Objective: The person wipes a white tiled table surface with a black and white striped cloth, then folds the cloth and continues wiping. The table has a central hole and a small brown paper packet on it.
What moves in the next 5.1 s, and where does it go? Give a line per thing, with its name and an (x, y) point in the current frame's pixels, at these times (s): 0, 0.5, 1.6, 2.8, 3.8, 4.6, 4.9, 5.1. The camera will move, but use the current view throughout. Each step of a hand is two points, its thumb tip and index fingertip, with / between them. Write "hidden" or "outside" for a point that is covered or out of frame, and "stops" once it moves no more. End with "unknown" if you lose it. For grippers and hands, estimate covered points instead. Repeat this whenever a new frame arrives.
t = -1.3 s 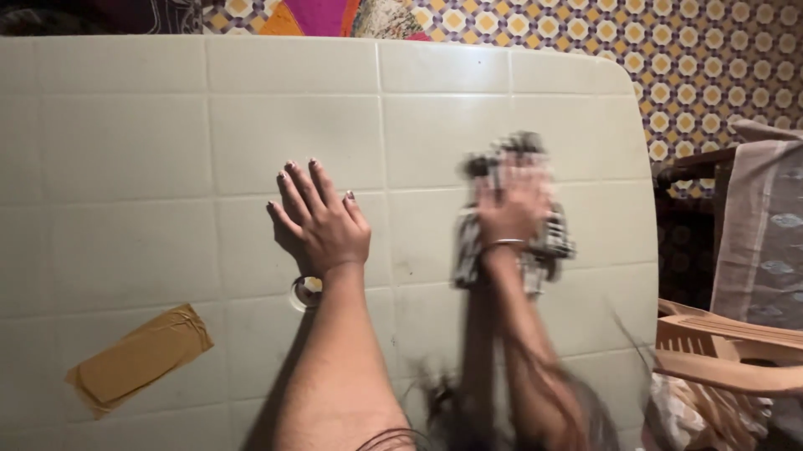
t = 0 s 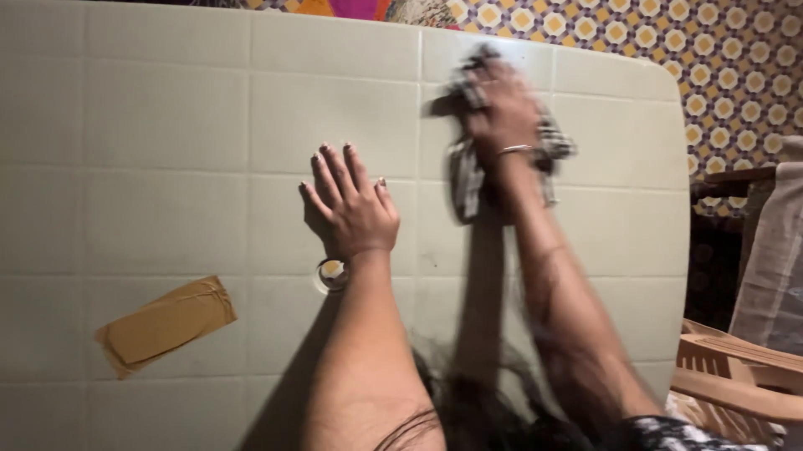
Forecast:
black and white striped cloth: (504, 135) (542, 204) (434, 179) (586, 116) (616, 149) (611, 189) (517, 197) (544, 167)
left hand: (379, 184)/(344, 145) (382, 179)/(345, 141) (378, 180)/(343, 143) (376, 185)/(342, 145) (441, 155)/(385, 122) (437, 149)/(391, 117) stops
right hand: (469, 116)/(473, 77) (532, 172)/(552, 139) (407, 167)/(408, 123) (568, 83)/(581, 53) (598, 115)/(616, 85) (603, 143)/(629, 128) (484, 168)/(512, 131) (512, 149)/(536, 102)

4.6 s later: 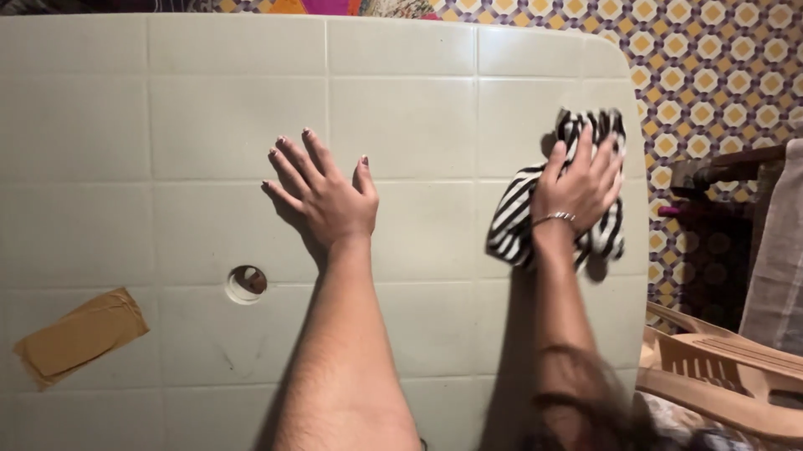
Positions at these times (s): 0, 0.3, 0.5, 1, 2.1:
black and white striped cloth: (567, 194) (455, 209) (486, 175) (550, 188) (453, 203)
right hand: (554, 144)/(584, 125) (418, 180)/(444, 138) (450, 157)/(469, 105) (523, 146)/(562, 117) (444, 183)/(460, 132)

